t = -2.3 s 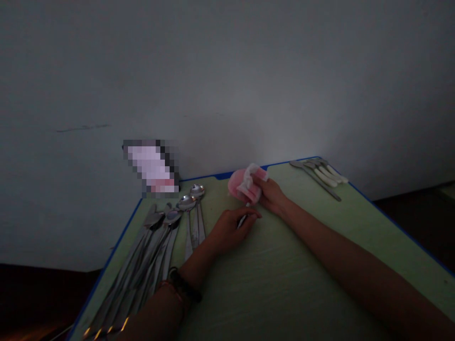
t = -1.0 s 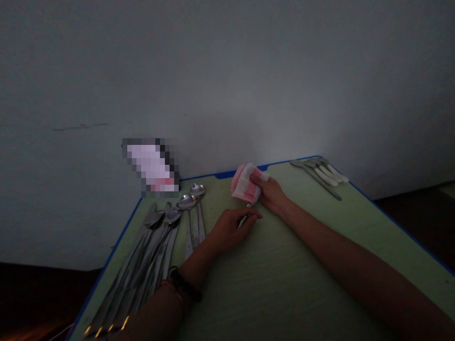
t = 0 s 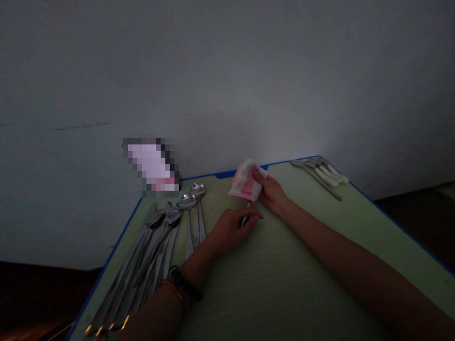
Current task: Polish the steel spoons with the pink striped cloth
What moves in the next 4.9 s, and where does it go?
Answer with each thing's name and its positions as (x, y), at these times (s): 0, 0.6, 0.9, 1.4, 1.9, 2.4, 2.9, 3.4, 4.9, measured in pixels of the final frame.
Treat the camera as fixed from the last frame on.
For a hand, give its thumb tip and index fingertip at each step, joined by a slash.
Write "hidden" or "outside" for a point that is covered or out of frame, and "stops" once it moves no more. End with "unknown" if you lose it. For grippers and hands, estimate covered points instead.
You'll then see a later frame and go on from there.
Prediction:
left hand: (258, 219)/(262, 220) (258, 218)/(263, 219) (258, 219)/(263, 219) (255, 217)/(261, 209) (255, 216)/(256, 197) (255, 217)/(257, 199) (255, 217)/(262, 212) (255, 217)/(258, 201) (252, 213)/(255, 211)

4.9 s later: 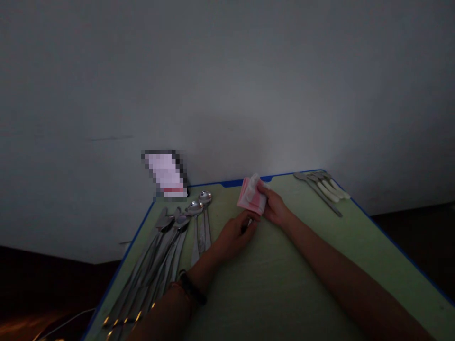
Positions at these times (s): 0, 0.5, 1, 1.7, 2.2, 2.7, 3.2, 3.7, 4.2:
steel spoon: (252, 217) (253, 221) (251, 218) (229, 204) (236, 213) (230, 216) (231, 214) (226, 219) (232, 218)
left hand: (254, 225)/(257, 223) (257, 230)/(260, 230) (255, 237)/(262, 242) (221, 212)/(223, 209) (233, 226)/(230, 239) (228, 225)/(225, 233) (228, 225)/(226, 234) (227, 225)/(223, 234) (225, 229)/(223, 235)
right hand: (257, 187)/(254, 186) (254, 189)/(251, 186) (255, 187)/(252, 184) (263, 179)/(252, 179) (261, 178)/(250, 179) (251, 186)/(250, 183) (255, 181)/(250, 181) (247, 190)/(248, 187) (253, 183)/(252, 182)

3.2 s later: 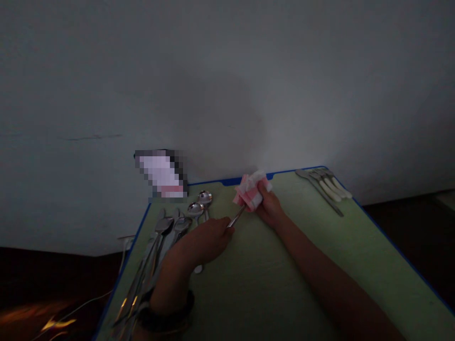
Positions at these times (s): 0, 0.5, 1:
right hand: (260, 182)/(253, 182) (251, 192)/(251, 188) (257, 184)/(255, 183)

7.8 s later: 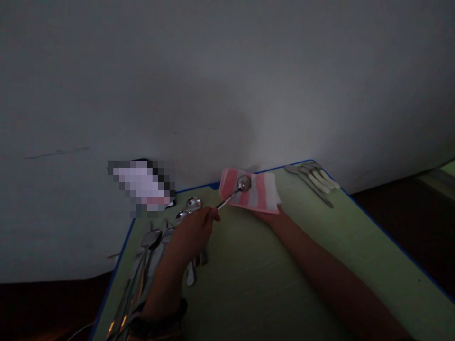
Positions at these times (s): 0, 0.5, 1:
left hand: (213, 213)/(218, 221) (216, 219)/(220, 229) (222, 222)/(223, 238)

